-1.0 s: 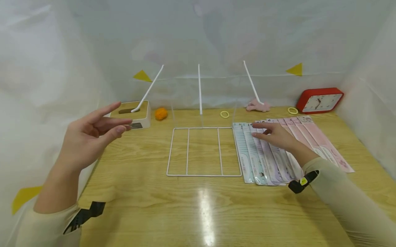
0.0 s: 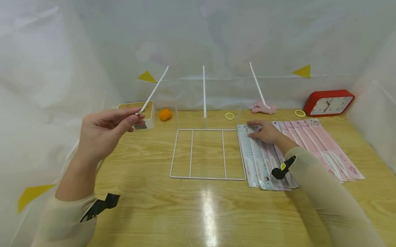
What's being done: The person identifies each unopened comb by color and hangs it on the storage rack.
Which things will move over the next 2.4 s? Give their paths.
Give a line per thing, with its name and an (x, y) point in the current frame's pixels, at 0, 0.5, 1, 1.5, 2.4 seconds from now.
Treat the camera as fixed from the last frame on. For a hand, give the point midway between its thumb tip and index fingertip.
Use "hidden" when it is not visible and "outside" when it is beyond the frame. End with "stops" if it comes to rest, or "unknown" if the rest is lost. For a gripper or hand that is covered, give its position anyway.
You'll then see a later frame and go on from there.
green comb in clear packet: (260, 156) (259, 157) (261, 158) (253, 160) (249, 155)
right hand: (250, 128) (250, 128) (250, 122) (261, 116) (267, 133)

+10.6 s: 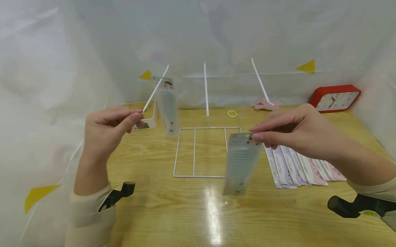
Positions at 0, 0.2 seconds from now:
green comb in clear packet: (241, 163) (227, 172)
right hand: (257, 136) (236, 141)

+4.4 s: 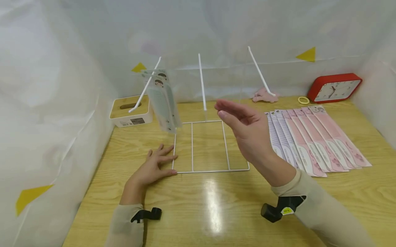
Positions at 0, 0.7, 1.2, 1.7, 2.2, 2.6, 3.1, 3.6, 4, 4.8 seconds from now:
purple comb in clear packet: (274, 137) (274, 137) (270, 148) (271, 147) (263, 146) (239, 147) (228, 147) (235, 145) (209, 147) (195, 141)
right hand: (224, 109) (248, 124) (259, 119) (259, 117) (255, 112) (256, 107) (268, 116) (263, 124) (233, 125) (210, 105)

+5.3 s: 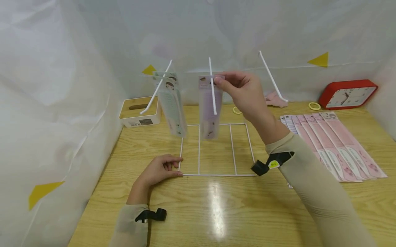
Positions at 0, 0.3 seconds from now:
purple comb in clear packet: (210, 107) (211, 98)
right hand: (217, 80) (215, 69)

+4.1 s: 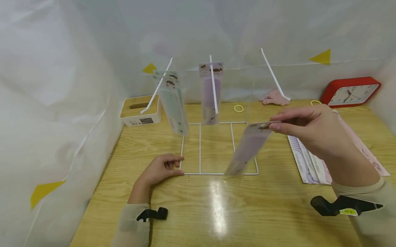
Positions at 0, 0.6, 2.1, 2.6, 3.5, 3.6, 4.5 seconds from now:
purple comb in clear packet: (249, 148) (221, 154) (209, 104) (211, 98) stops
right hand: (275, 125) (237, 117) (223, 72) (228, 78) (268, 119) (271, 120) (283, 118)

